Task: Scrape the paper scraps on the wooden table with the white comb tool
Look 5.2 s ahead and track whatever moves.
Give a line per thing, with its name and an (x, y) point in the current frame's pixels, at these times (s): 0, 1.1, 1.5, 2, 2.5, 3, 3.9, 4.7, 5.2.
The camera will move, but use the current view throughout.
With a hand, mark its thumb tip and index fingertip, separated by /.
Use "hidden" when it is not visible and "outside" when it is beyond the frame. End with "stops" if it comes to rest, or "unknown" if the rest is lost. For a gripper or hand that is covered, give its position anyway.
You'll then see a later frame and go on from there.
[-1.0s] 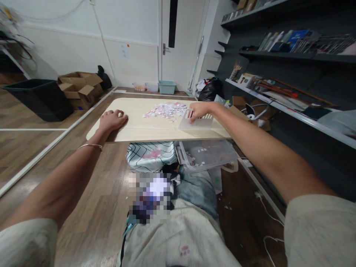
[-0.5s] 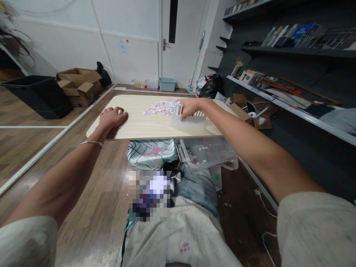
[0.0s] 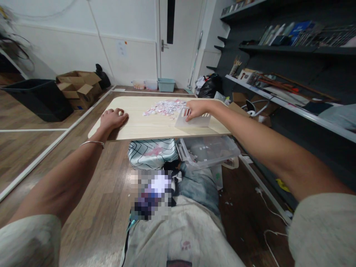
white comb tool: (192, 119) (204, 119) (203, 119) (198, 119) (196, 120) (194, 119) (179, 117) (190, 118) (185, 120)
right hand: (185, 123)/(186, 116) (196, 121)/(195, 109) (195, 121)/(196, 109) (188, 120)/(190, 112) (187, 118)/(191, 115) (185, 119)/(187, 112) (175, 117)/(172, 112) (181, 121)/(181, 116) (177, 122)/(176, 118)

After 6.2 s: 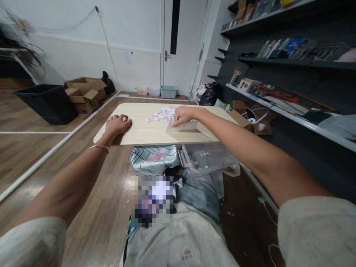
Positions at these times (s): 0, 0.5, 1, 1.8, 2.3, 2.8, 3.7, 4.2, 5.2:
white comb tool: (181, 125) (187, 130) (188, 130) (187, 129) (191, 126) stops
right hand: (174, 126)/(176, 120) (177, 130)/(178, 119) (175, 132)/(179, 121) (180, 131)/(190, 125) (183, 131)/(193, 125) (187, 131)/(196, 126) (187, 134)/(195, 130) (185, 135)/(195, 129) (185, 122)/(192, 123)

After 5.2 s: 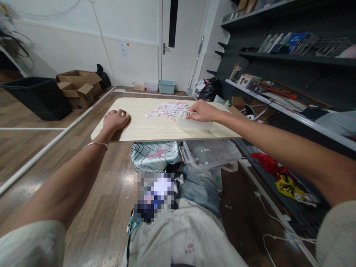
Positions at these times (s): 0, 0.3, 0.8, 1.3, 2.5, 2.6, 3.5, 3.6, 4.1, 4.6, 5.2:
white comb tool: (195, 122) (196, 122) (195, 122) (194, 122) (187, 123) (188, 124) (198, 129) (198, 129) (192, 134) (190, 135) (189, 137)
right hand: (186, 117)/(193, 119) (185, 114)/(193, 119) (190, 122)/(190, 122) (186, 122)/(190, 120) (179, 124)/(181, 120) (181, 124)/(184, 121) (187, 124)/(191, 125) (187, 125)/(190, 127) (184, 128)/(186, 132) (179, 129)/(183, 132) (179, 132)/(184, 135)

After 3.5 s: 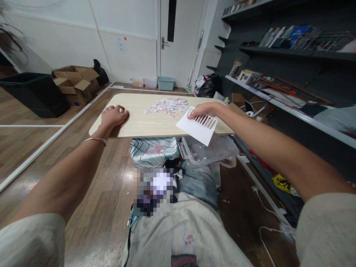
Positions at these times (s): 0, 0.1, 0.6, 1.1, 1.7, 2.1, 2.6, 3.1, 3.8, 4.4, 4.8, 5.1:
white comb tool: (197, 125) (197, 125) (191, 130) (189, 131) (188, 133) (188, 134) (187, 134) (188, 135) (185, 130) (186, 131) (185, 131) (183, 129)
right hand: (186, 120)/(190, 121) (186, 120)/(189, 123) (183, 124)/(185, 128) (178, 125)/(182, 128) (178, 128)/(183, 131) (176, 129)/(182, 133) (177, 130)/(183, 133) (177, 132)/(183, 132) (179, 123)/(182, 124) (180, 124)/(183, 127) (179, 123)/(182, 125) (178, 122)/(180, 124)

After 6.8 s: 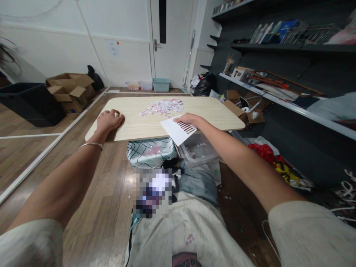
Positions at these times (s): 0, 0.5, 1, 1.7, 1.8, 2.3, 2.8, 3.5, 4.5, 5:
white comb tool: (181, 130) (183, 131) (190, 119) (181, 120) (177, 121) (183, 120) (186, 119) (189, 119) (179, 120) (177, 120)

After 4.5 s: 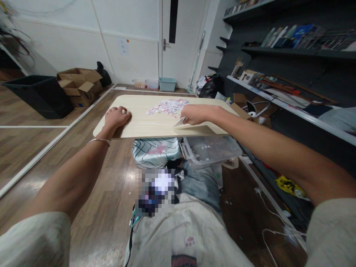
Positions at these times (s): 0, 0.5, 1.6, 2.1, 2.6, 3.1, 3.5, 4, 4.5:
white comb tool: (186, 121) (184, 120) (190, 117) (185, 120) (186, 119) (184, 121) (182, 122) (180, 123) (178, 123)
right hand: (187, 122)/(185, 122) (187, 121)/(184, 122) (183, 120)/(182, 114) (180, 123)/(180, 116) (179, 123)/(176, 115) (177, 124)/(175, 117) (175, 125)/(172, 118) (173, 128)/(169, 121) (170, 130)/(166, 121)

